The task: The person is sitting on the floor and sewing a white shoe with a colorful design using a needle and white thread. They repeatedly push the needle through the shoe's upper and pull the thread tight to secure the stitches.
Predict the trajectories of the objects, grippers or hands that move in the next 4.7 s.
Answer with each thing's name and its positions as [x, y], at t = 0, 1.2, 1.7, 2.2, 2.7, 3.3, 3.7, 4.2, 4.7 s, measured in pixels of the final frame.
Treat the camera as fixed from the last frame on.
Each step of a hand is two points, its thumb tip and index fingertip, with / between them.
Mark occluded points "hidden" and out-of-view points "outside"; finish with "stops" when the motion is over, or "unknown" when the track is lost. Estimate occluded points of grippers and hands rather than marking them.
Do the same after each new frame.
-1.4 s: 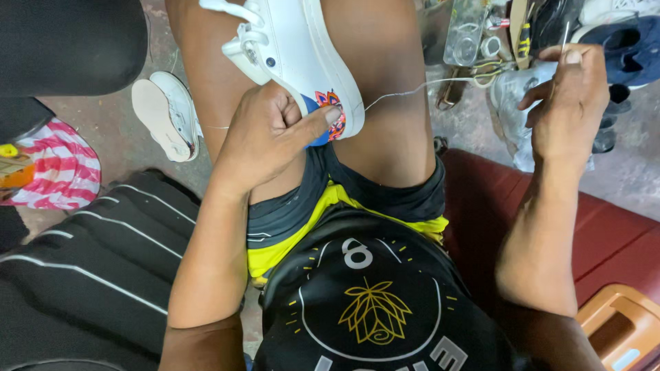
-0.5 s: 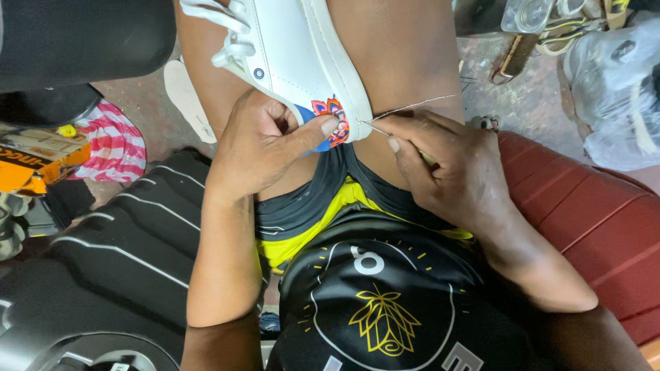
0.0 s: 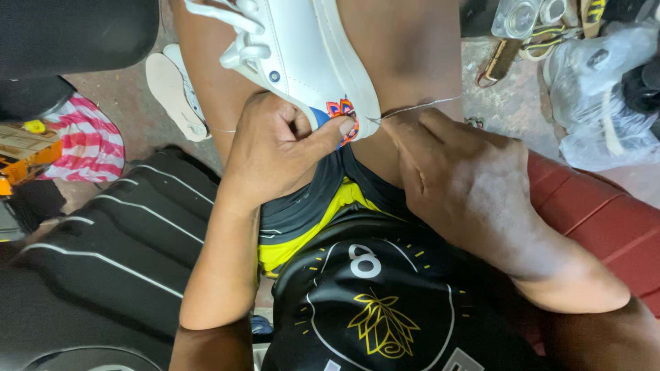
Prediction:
white sneaker with colorful heel design: [311, 62] [337, 69] [316, 72] [316, 75] [311, 75] [289, 74] [304, 54] [291, 60] [292, 70]
sewing awl needle: [375, 122] [429, 123] [412, 124] [397, 126] [382, 127] [466, 105] [481, 123] [444, 117] hidden
white thread: [421, 104] [293, 155] [220, 138] [223, 133] [393, 114] [405, 105] [417, 106] [392, 133] [411, 107]
left hand: [348, 126]/[334, 122] [246, 165]/[249, 169] [320, 125]/[311, 131] [316, 137]/[308, 144] [317, 140]/[301, 149] [299, 151]/[286, 137] [401, 123]/[396, 113] [346, 149]/[371, 73] [395, 174]/[350, 58]
right hand: [402, 145]/[386, 124] [399, 116]/[411, 115] [382, 131]/[392, 130] [386, 136]/[394, 133] [366, 139]/[408, 127] [437, 112]/[484, 117] [426, 137]/[461, 117] [419, 147]/[433, 130] [494, 64]/[499, 54]

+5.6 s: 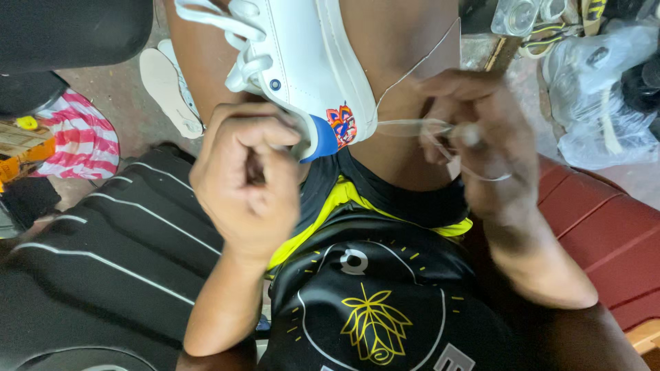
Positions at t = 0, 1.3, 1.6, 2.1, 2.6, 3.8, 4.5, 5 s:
white sneaker with colorful heel design: [307, 64] [311, 68] [319, 67] [313, 68] [301, 70] [293, 71] [294, 71] [303, 67]
sewing awl needle: hidden [405, 124] [401, 112] [387, 114] [371, 118] hidden [361, 125] [359, 119]
white thread: [410, 126] [405, 143] [402, 129] [415, 129] hidden [423, 78] stops
left hand: [283, 133]/[296, 121] [322, 132]/[320, 126] [323, 132]/[313, 127] [311, 130]/[301, 127] [321, 140]/[321, 130] [321, 137]/[295, 154] [324, 132]/[287, 160] [333, 128]/[293, 149]
right hand: [437, 130]/[429, 94] [393, 184]/[407, 77] [380, 154]/[400, 92] [438, 126]/[448, 138] [337, 116]/[358, 133] [441, 129]/[423, 110] [398, 141]/[376, 120] [375, 132]/[375, 124]

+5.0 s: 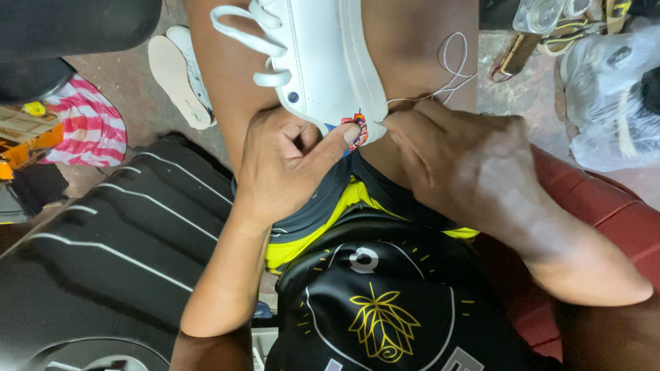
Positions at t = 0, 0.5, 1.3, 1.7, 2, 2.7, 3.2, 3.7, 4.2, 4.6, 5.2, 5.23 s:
white sneaker with colorful heel design: [325, 68] [339, 78] [343, 91] [341, 85] [338, 81] [330, 87] [312, 86] [312, 75] [318, 76] [319, 72] [314, 70] [314, 69]
sewing awl needle: [378, 123] [421, 123] [432, 138] [423, 135] [416, 133] [401, 129] [497, 125] [489, 139] [479, 155] hidden hidden hidden
white thread: [450, 78] [262, 149] [322, 145] [469, 79] [472, 75] [402, 117] [412, 113] [416, 116] [417, 161] [412, 129] [398, 138] [398, 138]
left hand: [352, 130]/[310, 150] [209, 152]/[220, 153] [302, 147]/[313, 148] [341, 135]/[332, 136] [331, 136]/[318, 150] [332, 140]/[310, 155] [296, 148]/[279, 130] [394, 139]/[392, 129] [378, 160]/[386, 110] [413, 186]/[373, 76] [417, 171]/[364, 62] [415, 173]/[368, 68]
right hand: [394, 136]/[395, 128] [401, 123]/[413, 121] [403, 132]/[413, 130] [402, 142]/[416, 139] [394, 137]/[413, 134] [391, 141]/[433, 132] [454, 131]/[510, 129] [422, 150]/[451, 121] [438, 176]/[450, 166] [419, 125]/[427, 118] [462, 137]/[450, 111] [450, 141]/[438, 115]

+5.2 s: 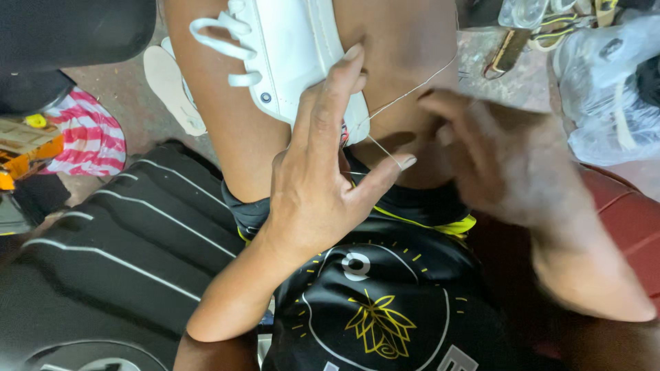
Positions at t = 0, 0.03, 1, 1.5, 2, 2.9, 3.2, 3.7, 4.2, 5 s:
white sneaker with colorful heel design: [294, 60] [294, 59] [296, 84] [300, 78] [313, 71] [313, 73] [313, 72] [295, 73] [312, 74] [306, 72]
sewing awl needle: hidden hidden [366, 129] [372, 125] [380, 116] [426, 123] [403, 107] [356, 77] [527, 39] [366, 122]
white thread: [384, 129] [384, 129] [371, 120] [375, 114] [266, 128] [393, 127] [450, 62] [430, 68] [417, 87] [417, 87]
left hand: [404, 163]/[344, 50] [403, 165]/[348, 56] [187, 27]/[168, 42] [300, 146]/[294, 137] [188, 119]/[186, 120] [303, 136]/[297, 126] [320, 134]/[320, 119] [317, 141]/[320, 135] [334, 142]/[307, 145] [328, 134]/[305, 143]
right hand: [450, 129]/[436, 102] [438, 133]/[425, 106] [318, 166]/[362, 89] [323, 159]/[357, 85] [330, 149]/[362, 75] [405, 134]/[424, 131] [397, 106]/[396, 131] [321, 77]/[346, 106] [515, 61]/[489, 57] [400, 146]/[378, 118]

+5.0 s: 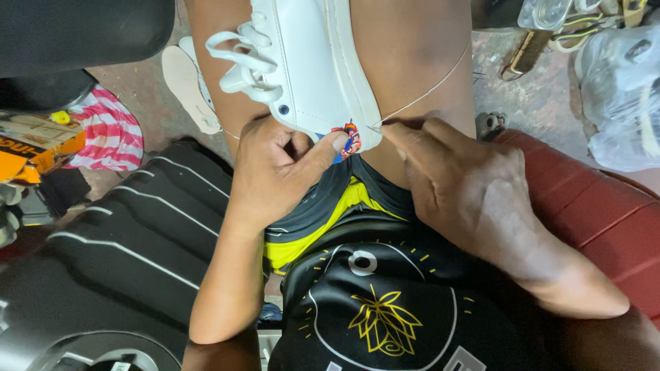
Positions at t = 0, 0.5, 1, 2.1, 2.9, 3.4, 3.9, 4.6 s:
white sneaker with colorful heel design: [318, 76] [319, 78] [321, 77] [334, 93] [331, 94] [321, 102] [313, 88] [308, 83]
sewing awl needle: [377, 128] [375, 126] hidden [414, 136] [429, 125] [438, 119] [482, 130] [462, 139]
white thread: [431, 91] [431, 91] [431, 91] [253, 134] [444, 80] [396, 125] [407, 124] [399, 161]
left hand: [339, 138]/[315, 147] [345, 140]/[313, 152] [326, 141]/[308, 143] [324, 132]/[325, 115] [327, 147]/[322, 147] [318, 146]/[323, 131] [396, 163]/[387, 140] [389, 174]/[386, 92]
right hand: [412, 153]/[389, 124] [412, 160]/[388, 124] [379, 133]/[387, 134] [392, 135]/[403, 127] [396, 143]/[404, 137] [412, 138]/[469, 123] [440, 131]/[495, 134] [421, 168]/[433, 152]

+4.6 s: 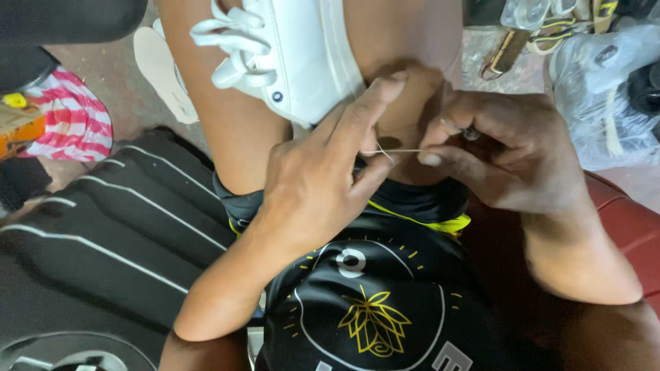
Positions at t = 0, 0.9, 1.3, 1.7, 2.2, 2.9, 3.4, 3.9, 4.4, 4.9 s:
white sneaker with colorful heel design: [304, 64] [300, 67] [310, 77] [330, 72] [324, 69] [329, 73] [322, 79] [315, 73] stops
sewing awl needle: [461, 130] [459, 127] [458, 126] [399, 125] [389, 112] [394, 103] [374, 107] [354, 111] [515, 27] [382, 130]
white thread: [396, 151] [385, 134] [412, 124] [396, 120] [278, 125] [467, 79] [409, 124] [429, 84] [423, 94] [423, 94]
left hand: [385, 165]/[388, 76] [406, 167]/[352, 36] [270, 142]/[272, 129] [315, 136]/[287, 149] [244, 128]/[242, 123] [320, 131]/[306, 142] [322, 141]/[327, 127] [330, 153]/[328, 142] [343, 146]/[308, 149] [339, 134]/[331, 124]
right hand: [419, 158]/[432, 143] [465, 132]/[449, 99] [452, 138]/[444, 98] [340, 158]/[380, 88] [343, 153]/[374, 86] [382, 157]/[413, 89] [436, 121]/[426, 133] [330, 100]/[349, 117] [526, 62]/[485, 73] [402, 140]/[389, 121]

